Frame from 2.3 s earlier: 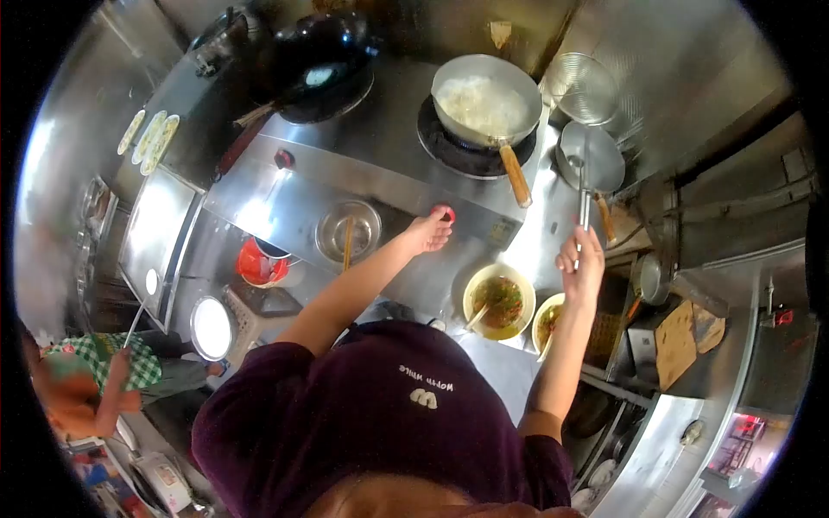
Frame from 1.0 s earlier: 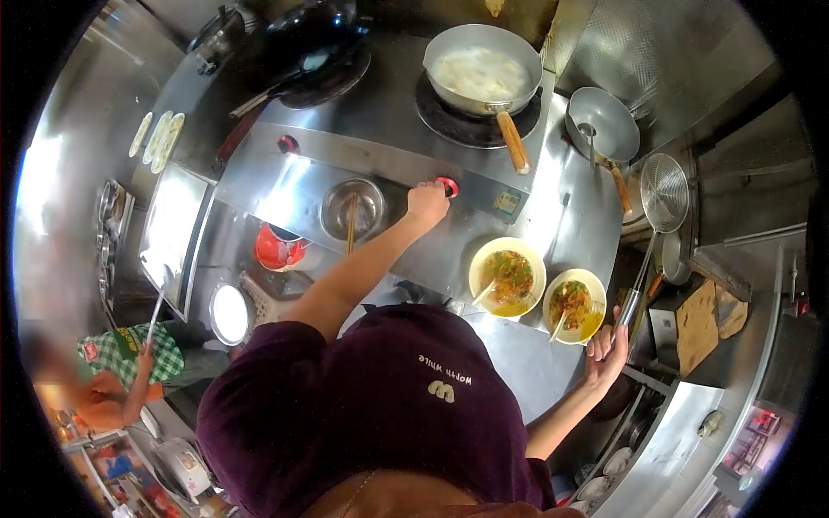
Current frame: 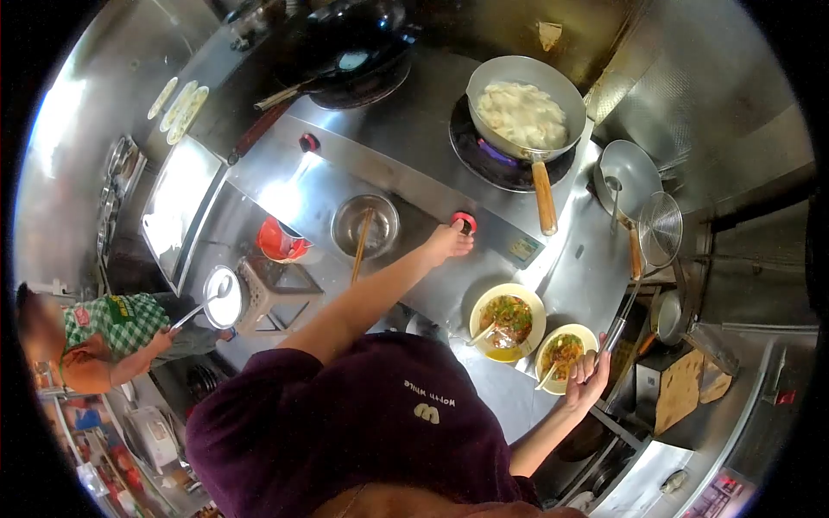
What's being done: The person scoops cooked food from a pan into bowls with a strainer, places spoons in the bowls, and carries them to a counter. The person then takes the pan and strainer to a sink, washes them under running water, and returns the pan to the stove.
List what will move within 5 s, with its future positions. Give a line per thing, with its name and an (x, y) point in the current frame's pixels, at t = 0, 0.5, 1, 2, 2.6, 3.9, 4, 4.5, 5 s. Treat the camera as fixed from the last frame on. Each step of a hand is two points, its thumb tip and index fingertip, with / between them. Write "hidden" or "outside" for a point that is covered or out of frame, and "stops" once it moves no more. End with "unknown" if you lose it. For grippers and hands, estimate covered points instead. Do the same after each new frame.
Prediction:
long-handled wire strainer: (658, 232) (658, 174) (503, 100) (517, 86) (507, 110) (499, 91) (513, 81) (517, 96) (515, 72)
left hand: (461, 218)/(469, 235) (447, 234)/(450, 247) (360, 202)/(371, 206) (350, 214)/(360, 218) (338, 226)/(347, 228) (348, 224)/(356, 229) (344, 228)/(352, 230) (330, 233)/(338, 234) (330, 232)/(338, 233)
right hand: (607, 352)/(603, 335) (618, 315)/(618, 304) (586, 196)/(595, 188) (604, 183)/(612, 164) (613, 182)/(604, 155) (608, 189)/(613, 171) (605, 174)/(613, 154) (587, 194)/(597, 179) (594, 171)/(603, 149)

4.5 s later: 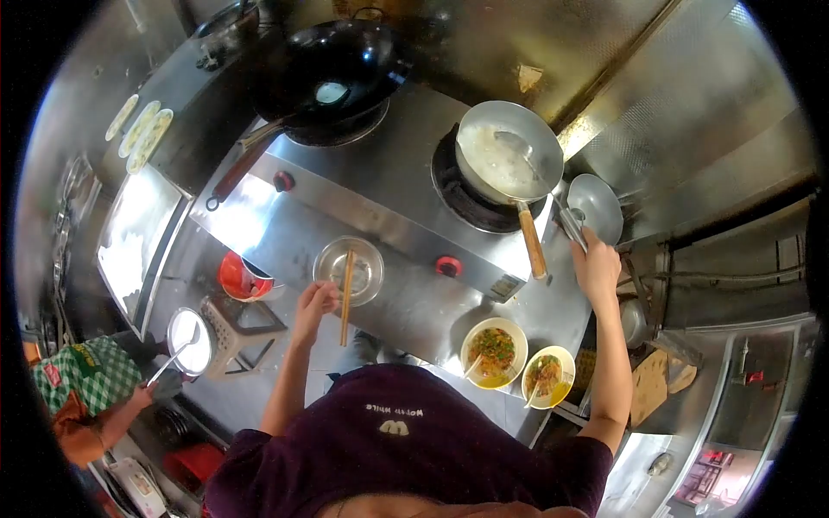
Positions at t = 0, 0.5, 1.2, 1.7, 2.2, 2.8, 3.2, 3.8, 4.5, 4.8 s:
silver pan with wooden handle: (509, 154) (509, 154) (509, 154) (509, 154) (509, 154) (509, 154) (509, 154) (511, 158) (469, 251) (402, 359)
long-handled wire strainer: (516, 153) (518, 130) (523, 176) (536, 160) (587, 147) (644, 253) (660, 295) (654, 313) (560, 251) (425, 354)
left hand: (326, 287)/(333, 286) (327, 286)/(334, 285) (330, 285)/(338, 285) (353, 277)/(360, 277) (436, 274)/(437, 282) (457, 271)/(451, 280) (474, 277)/(458, 262) (531, 241)/(523, 241) (408, 400)/(393, 407) (339, 467)/(336, 465)
right hand: (576, 244)/(584, 230) (584, 225)/(593, 206) (619, 250)/(614, 222) (594, 277)/(603, 260) (590, 279)/(599, 267) (602, 371)/(597, 359) (606, 396)/(602, 382) (597, 413)/(594, 399) (573, 405)/(588, 387) (504, 469)/(514, 455)

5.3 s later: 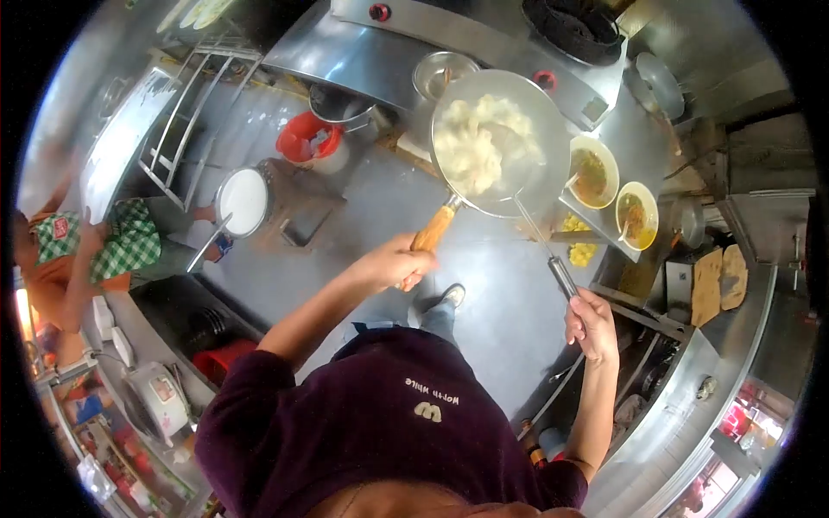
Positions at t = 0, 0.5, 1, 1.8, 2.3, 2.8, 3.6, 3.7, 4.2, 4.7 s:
silver pan with wooden handle: (499, 144) (533, 151) (551, 148) (511, 144) (511, 143) (537, 149) (591, 179) (601, 181) (644, 180) (661, 193)
long-handled wire strainer: (506, 155) (557, 162) (630, 173) (626, 189) (620, 183) (658, 162) (580, 181) (586, 195) (663, 212) (700, 234)
left hand: (437, 262)/(433, 259) (482, 275)/(479, 274) (509, 263)/(502, 264) (472, 262)/(466, 258) (470, 266)/(462, 265) (480, 261)/(477, 256) (522, 275)/(518, 270) (536, 281)/(532, 275) (605, 279)/(599, 278) (628, 274)/(624, 272)
right hand: (574, 298)/(564, 292) (600, 323)/(589, 311) (635, 327)/(625, 319) (608, 288)/(604, 292) (600, 290)/(615, 281) (640, 310)/(643, 295) (635, 334)/(628, 325) (630, 325)/(622, 316) (665, 330)/(655, 321) (680, 344)/(672, 335)

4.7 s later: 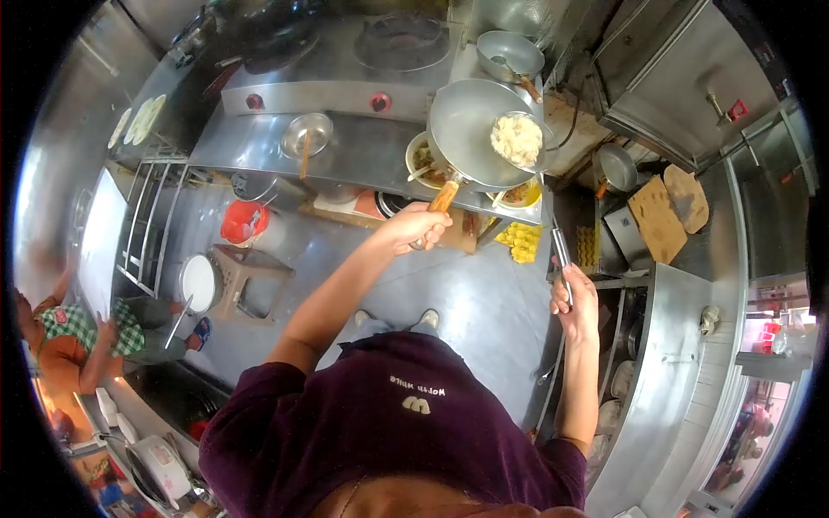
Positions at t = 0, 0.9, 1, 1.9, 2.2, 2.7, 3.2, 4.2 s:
silver pan with wooden handle: (484, 136) (435, 134) (424, 133) (373, 136) (372, 140) (364, 149) (352, 152) (309, 163)
long-handled wire strainer: (521, 142) (549, 167) (543, 171) (527, 170) (547, 126) (402, 156) (409, 141) (437, 134)
left hand: (449, 220)/(444, 220) (408, 222)/(402, 219) (399, 224)/(395, 217) (352, 235)/(347, 239) (351, 241)/(347, 241) (354, 252)/(349, 254) (348, 252)/(343, 255) (308, 257)/(304, 259)
right hand: (568, 267)/(556, 263) (570, 269)/(564, 267) (557, 268)/(554, 267) (543, 280)/(556, 267) (560, 262)/(566, 248) (492, 243)/(496, 231) (495, 251)/(491, 244) (481, 235)/(493, 221)

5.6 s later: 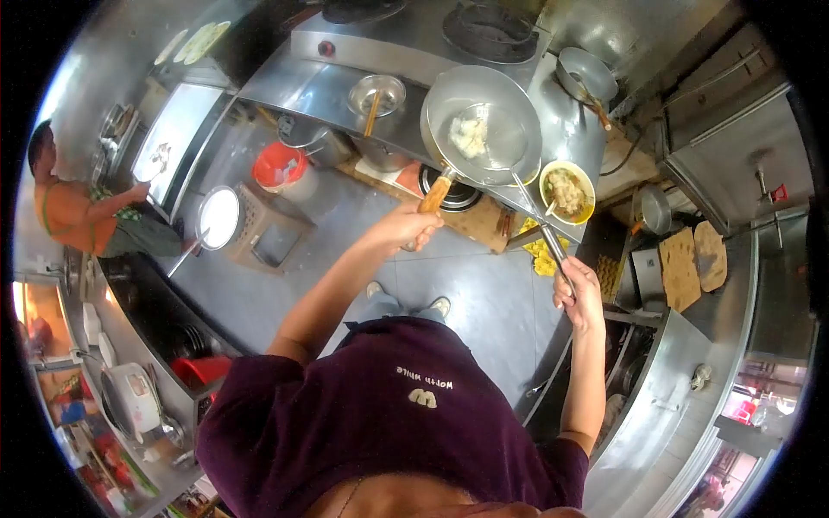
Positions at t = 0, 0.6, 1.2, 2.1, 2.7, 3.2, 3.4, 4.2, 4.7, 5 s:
silver pan with wooden handle: (481, 127) (524, 133) (516, 137) (525, 52) outside (510, 4) (512, 7) (506, 17) stops
long-handled wire strainer: (490, 139) (615, 163) (601, 184) (511, 57) (548, 34) stops
white plastic spoon: (552, 207) (552, 207) (552, 207) (552, 207) (552, 207) (552, 207) (555, 201) (563, 207) (574, 207) (591, 201)
left hand: (442, 221)/(437, 220) (474, 213)/(471, 205) (466, 219)/(458, 217) (489, 121)/(479, 125) (483, 34)/(477, 33) (490, 34)/(483, 33) (491, 30)/(492, 35) (444, 83)/(453, 94) (429, 158)/(433, 169) (419, 170)/(422, 182)
right hand: (566, 261)/(556, 264) (632, 299)/(623, 290) (591, 296)/(606, 285) (579, 122)/(570, 133) (573, 219)/(570, 231) (558, 210)/(546, 215) (558, 200)/(550, 208) (567, 210)/(562, 216) (591, 214)/(585, 214) (600, 211)/(600, 208)

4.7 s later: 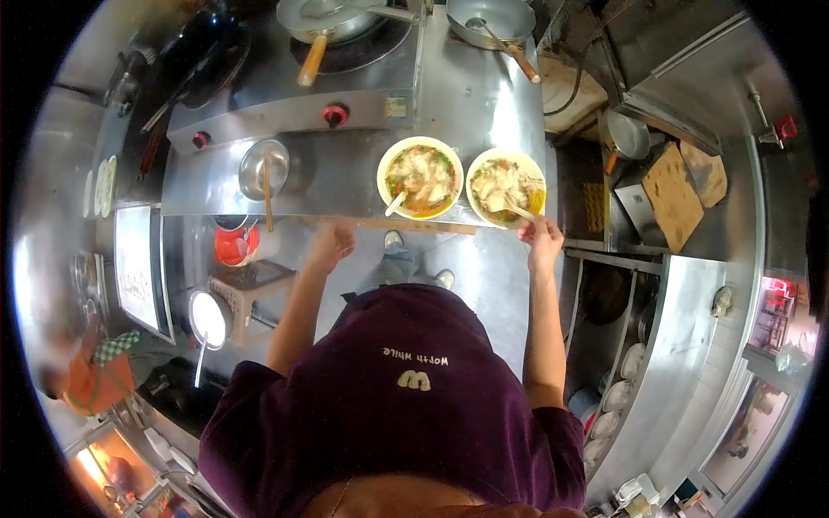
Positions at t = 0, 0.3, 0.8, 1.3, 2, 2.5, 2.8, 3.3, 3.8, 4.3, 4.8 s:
white plastic spoon: (396, 202) (396, 202) (396, 202) (396, 202) (396, 202) (397, 193) (390, 184) (391, 189) (383, 187) (388, 191) (389, 183)
white plastic spoon: (517, 210) (534, 200) (526, 212) (531, 202) (524, 195) (512, 185) (455, 175) (446, 192) (443, 175) (446, 188) (441, 178)
left hand: (337, 222)/(347, 230) (336, 234)/(346, 241) (336, 244)/(343, 249) (342, 246)/(348, 250) (371, 223)/(372, 232) (387, 211)/(381, 215) (383, 213)/(376, 214) (382, 213)/(376, 212) (376, 218)/(369, 219) (385, 216)/(379, 216) (385, 218)/(377, 218)
right hand: (539, 215)/(532, 216) (547, 215)/(547, 208) (540, 222)/(534, 221) (539, 215)/(540, 202) (528, 217)/(530, 204) (533, 225)/(535, 214) (479, 211)/(479, 197) (459, 196)/(455, 197) (460, 198)/(454, 185) (464, 195)/(458, 192) (466, 204)/(467, 191)

